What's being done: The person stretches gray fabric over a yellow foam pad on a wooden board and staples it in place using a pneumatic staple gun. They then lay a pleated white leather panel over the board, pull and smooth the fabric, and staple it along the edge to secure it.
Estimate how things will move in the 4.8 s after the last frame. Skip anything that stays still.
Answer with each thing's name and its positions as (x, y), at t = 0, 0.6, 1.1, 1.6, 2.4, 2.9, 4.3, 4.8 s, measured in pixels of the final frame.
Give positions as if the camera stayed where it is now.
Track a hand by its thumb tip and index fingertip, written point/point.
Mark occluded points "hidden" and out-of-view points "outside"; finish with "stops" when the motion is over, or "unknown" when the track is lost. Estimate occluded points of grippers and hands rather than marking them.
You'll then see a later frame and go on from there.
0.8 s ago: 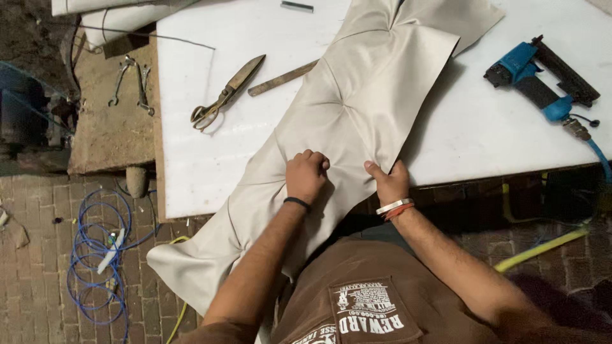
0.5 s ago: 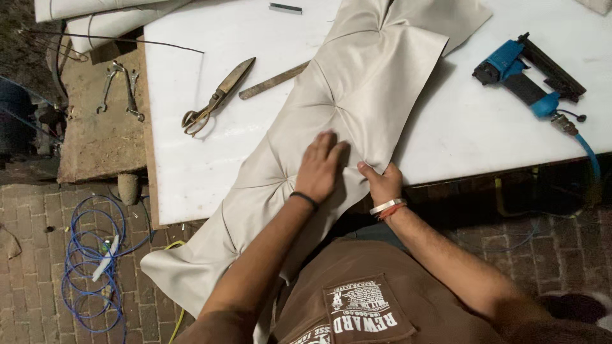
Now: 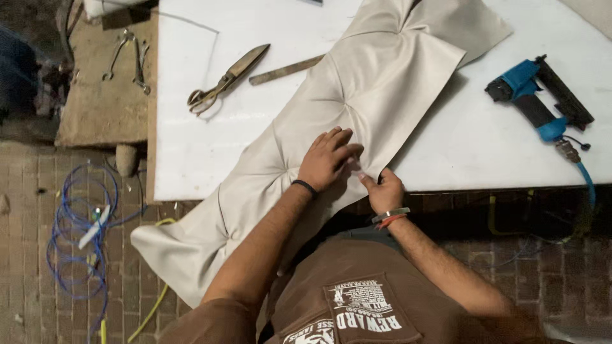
tufted light gray leather panel on padded board: (331, 129) (324, 129) (325, 128) (330, 131) (329, 135) (330, 135) (318, 123) (328, 131)
left hand: (350, 159)/(358, 142) (296, 241)/(291, 239) (289, 167)/(292, 163) (301, 169)/(304, 160) (350, 186)/(353, 171) (357, 173)/(361, 164) (295, 177)/(291, 165) (317, 169)/(317, 165)
right hand: (361, 173)/(374, 182) (350, 168)/(359, 168) (355, 171)/(362, 171) (361, 175)/(366, 174) (369, 176)/(370, 173) (362, 180)/(371, 186) (344, 164)/(359, 174) (359, 174)/(366, 181)

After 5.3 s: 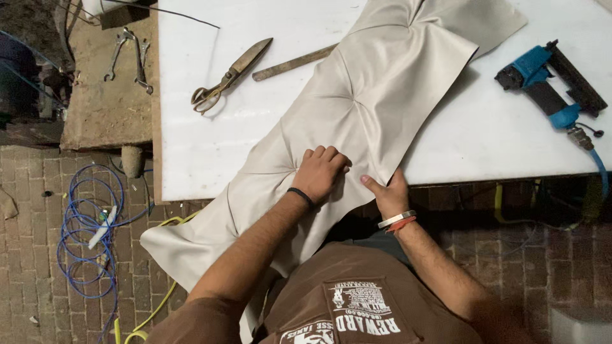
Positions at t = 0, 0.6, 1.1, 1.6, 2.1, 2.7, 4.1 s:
tufted light gray leather panel on padded board: (338, 129) (338, 129) (338, 128) (337, 126) (333, 122) (324, 118) (273, 71)
left hand: (344, 170)/(346, 166) (356, 176)/(361, 165) (365, 165)/(370, 159) (363, 162)/(366, 156) (359, 158)/(358, 156) (296, 217)/(291, 189) (243, 59)/(255, 57)
right hand: (365, 176)/(377, 167) (370, 177)/(374, 171) (359, 171)/(379, 175) (366, 164)/(374, 167) (357, 164)/(372, 166) (349, 159)/(366, 166) (265, 61)/(259, 63)

